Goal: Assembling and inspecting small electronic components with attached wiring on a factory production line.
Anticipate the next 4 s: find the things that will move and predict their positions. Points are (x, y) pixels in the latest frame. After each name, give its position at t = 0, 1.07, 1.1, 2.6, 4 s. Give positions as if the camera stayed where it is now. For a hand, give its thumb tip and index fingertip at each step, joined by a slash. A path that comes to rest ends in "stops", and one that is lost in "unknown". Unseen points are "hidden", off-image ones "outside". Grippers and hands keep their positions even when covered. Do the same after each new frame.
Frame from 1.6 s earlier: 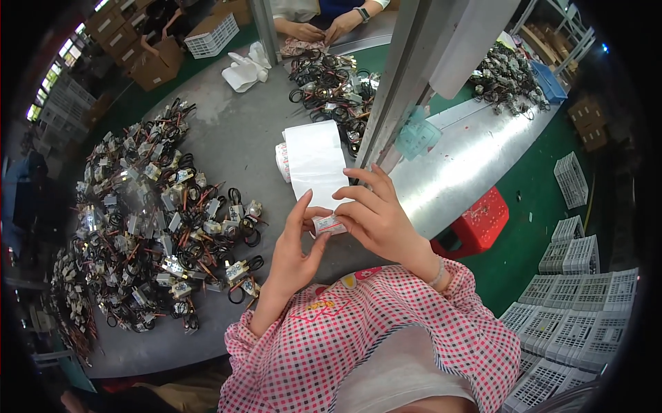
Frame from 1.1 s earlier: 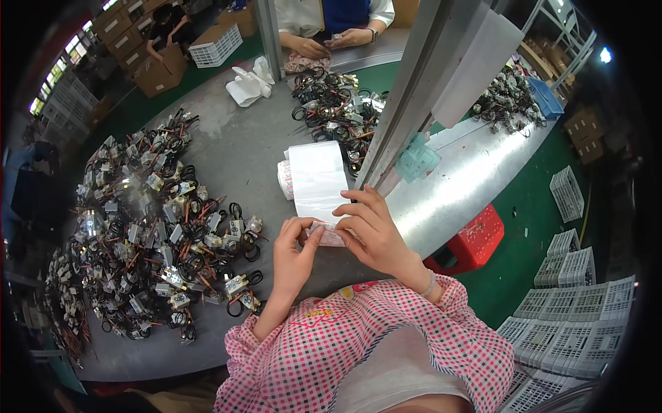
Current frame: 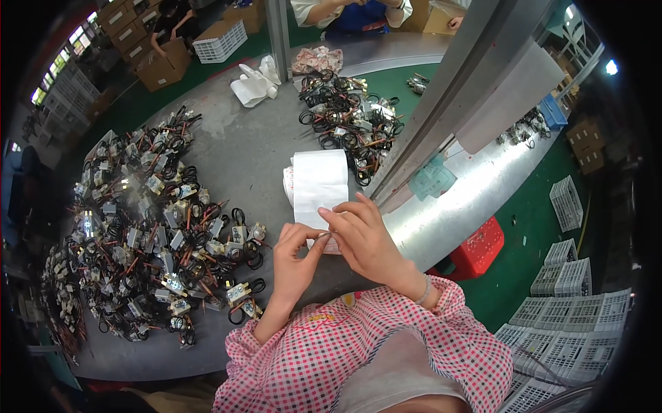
left hand: (325, 239)/(323, 236) (321, 236)/(316, 237) (317, 234)/(313, 237) (314, 237)/(309, 235) (325, 236)/(316, 234)
right hand: (341, 235)/(324, 207) (338, 236)/(321, 214) (338, 237)/(322, 214) (358, 231)/(416, 191) (369, 236)/(354, 218)

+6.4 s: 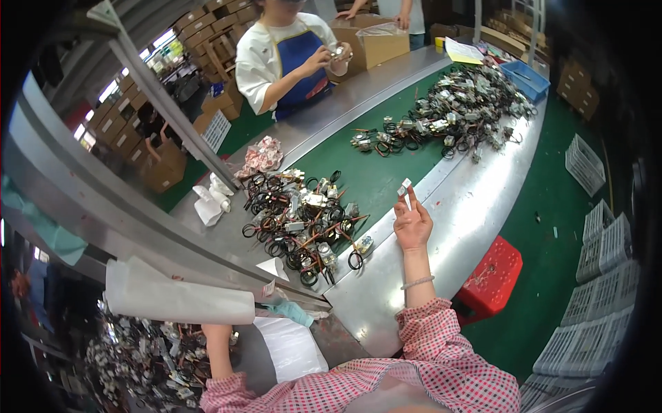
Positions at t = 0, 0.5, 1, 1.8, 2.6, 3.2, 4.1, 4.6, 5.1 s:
left hand: (224, 316)/(213, 308) (218, 318)/(207, 307) (208, 306)/(203, 298) (235, 316)/(232, 305) (215, 309)/(206, 299) (220, 302)/(216, 293) (226, 300)/(223, 294) stops

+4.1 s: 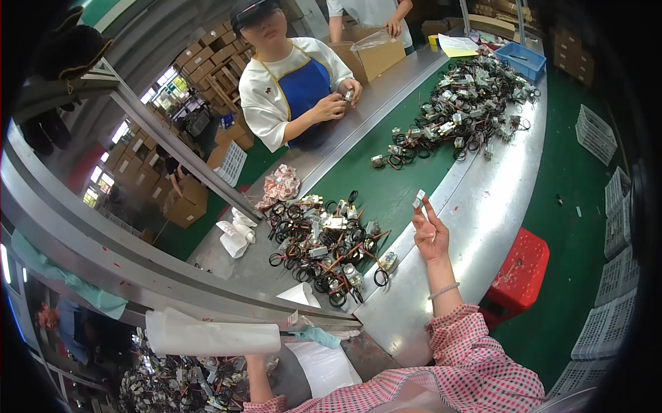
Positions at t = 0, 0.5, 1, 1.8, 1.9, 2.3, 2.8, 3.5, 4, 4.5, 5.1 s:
small metal component with coiled black wire: hidden hidden hidden (174, 311) (160, 298) (99, 393) outside (409, 391) (376, 340) (449, 355) (446, 297)
small red and white label: (421, 194) (421, 194) (422, 194) (424, 188) (425, 191) (474, 159) hidden hidden hidden hidden hidden
left hand: (262, 326)/(259, 320) (264, 323)/(260, 320) (264, 323)/(258, 317) (167, 329)/(156, 291) (138, 336)/(122, 277) outside/(79, 379) outside/(155, 300) (395, 396)/(336, 278) (367, 367)/(344, 271) (460, 337)/(387, 268) (442, 314)/(438, 279)
right hand: (432, 216)/(425, 195) (429, 217)/(425, 195) (428, 218)/(425, 195) (432, 212)/(426, 191) (435, 213)/(427, 191) (488, 194)/(479, 162) (464, 241)/(449, 193) (456, 258)/(443, 224) (442, 254)/(434, 237) (445, 280)/(436, 263) (453, 288)/(442, 270)

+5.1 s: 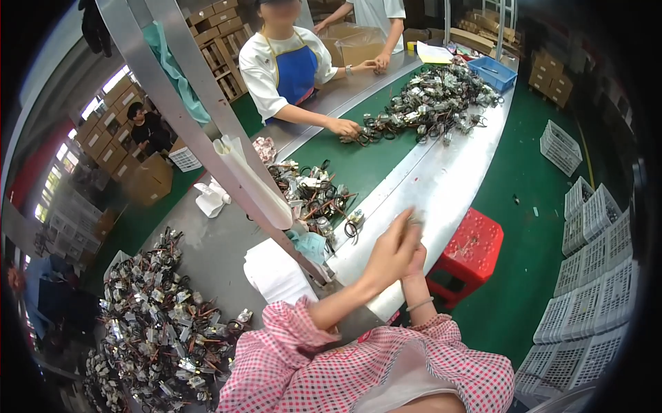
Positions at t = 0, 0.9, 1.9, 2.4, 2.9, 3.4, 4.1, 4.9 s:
small metal component with coiled black wire: (414, 223) (330, 247) (331, 238) (334, 240) (332, 238) (333, 239) (329, 239) (325, 238)
small red and white label: hidden (351, 248) (339, 242) (342, 243) (341, 245) (341, 246) (337, 245) (334, 245)
small red and white label: hidden (361, 176) (371, 164) (376, 163) (373, 164) (376, 164) (372, 164) (369, 163)
left hand: (412, 239)/(406, 208) (307, 246)/(312, 202) (313, 237)/(314, 204) (317, 236)/(317, 203) (316, 239)/(313, 204) (314, 241)/(314, 203) (312, 239)/(312, 203) (308, 240)/(310, 205)
right hand: (415, 243)/(405, 227) (357, 249)/(388, 164) (346, 238)/(381, 166) (349, 239)/(384, 171) (349, 239)/(382, 170) (346, 243)/(383, 172) stops

